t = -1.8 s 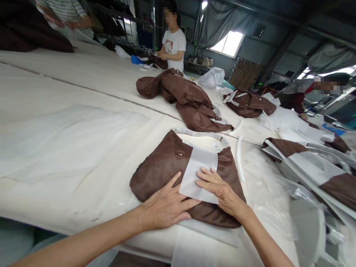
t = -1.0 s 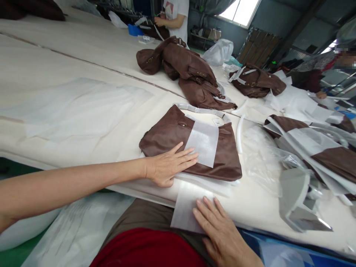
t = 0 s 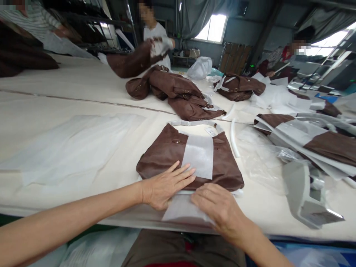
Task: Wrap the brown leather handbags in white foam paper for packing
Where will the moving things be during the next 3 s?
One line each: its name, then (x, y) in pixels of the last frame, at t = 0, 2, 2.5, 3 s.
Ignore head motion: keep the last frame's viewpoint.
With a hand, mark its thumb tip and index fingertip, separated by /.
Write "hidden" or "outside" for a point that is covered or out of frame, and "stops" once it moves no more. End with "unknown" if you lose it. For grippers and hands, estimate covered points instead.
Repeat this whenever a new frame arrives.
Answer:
brown leather handbag: (190, 159) (187, 150) stops
right hand: (199, 208)/(188, 203) (333, 191)/(325, 203) (343, 192)/(335, 195) (312, 225)/(313, 239)

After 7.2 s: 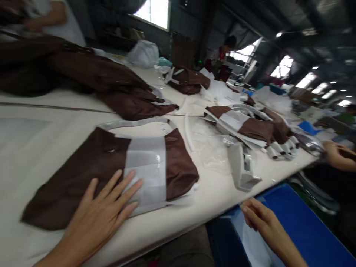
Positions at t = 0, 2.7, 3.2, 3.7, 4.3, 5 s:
long white foam paper strip: (146, 173) (153, 174) (152, 177) (156, 173) (158, 180) (151, 174)

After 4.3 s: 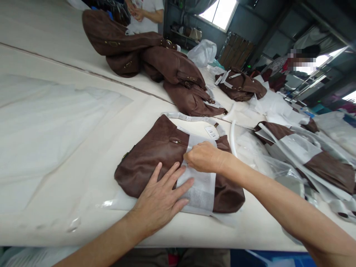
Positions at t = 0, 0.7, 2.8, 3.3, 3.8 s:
brown leather handbag: (179, 167) (179, 167) (280, 79) (336, 148) (339, 156)
long white foam paper strip: (199, 178) (193, 169) (291, 106) (333, 144) (333, 150)
right hand: (189, 161)/(190, 161) (183, 192)/(183, 161) outside outside outside

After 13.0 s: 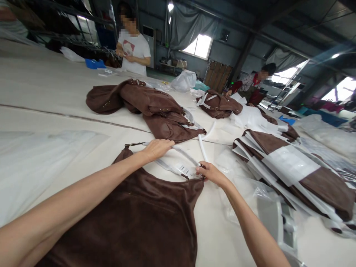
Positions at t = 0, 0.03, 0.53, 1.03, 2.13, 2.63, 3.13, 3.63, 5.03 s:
brown leather handbag: (133, 219) (133, 219) (121, 228) (115, 235) (139, 202) (139, 196) (127, 209) (113, 221) (106, 230)
small white foam paper piece: hidden hidden hidden hidden hidden hidden (256, 218) (208, 183) (195, 177)
left hand: (169, 144)/(170, 148) (169, 145)/(171, 147) (201, 186)/(201, 183) (201, 186)/(202, 179) (201, 179)/(195, 178) (198, 179)/(193, 178) (196, 178)/(193, 179) (193, 177)/(193, 177) (191, 177)/(186, 165)
right hand: (196, 168)/(196, 169) (198, 168)/(198, 170) (208, 174)/(206, 174) (207, 178)/(208, 172) (249, 194)/(245, 192) unknown

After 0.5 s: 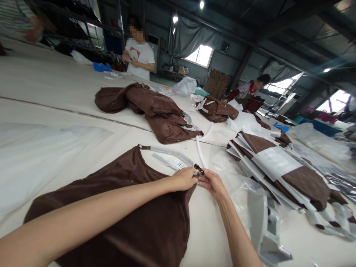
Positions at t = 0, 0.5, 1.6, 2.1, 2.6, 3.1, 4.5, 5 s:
brown leather handbag: (122, 211) (118, 216) (141, 188) (141, 182) (131, 191) (118, 201) (112, 207) (117, 204)
small white foam paper piece: hidden hidden hidden hidden (243, 207) (202, 177) (190, 170) (188, 166)
left hand: (195, 179)/(196, 177) (196, 180)/(197, 174) (196, 171)/(191, 172) (193, 171)/(189, 172) (192, 170)/(189, 172) (189, 169)/(189, 170) (187, 169)/(183, 160) (189, 161)/(188, 163)
right hand: (202, 170)/(201, 170) (202, 172)/(203, 168) (239, 189)/(236, 188) unknown

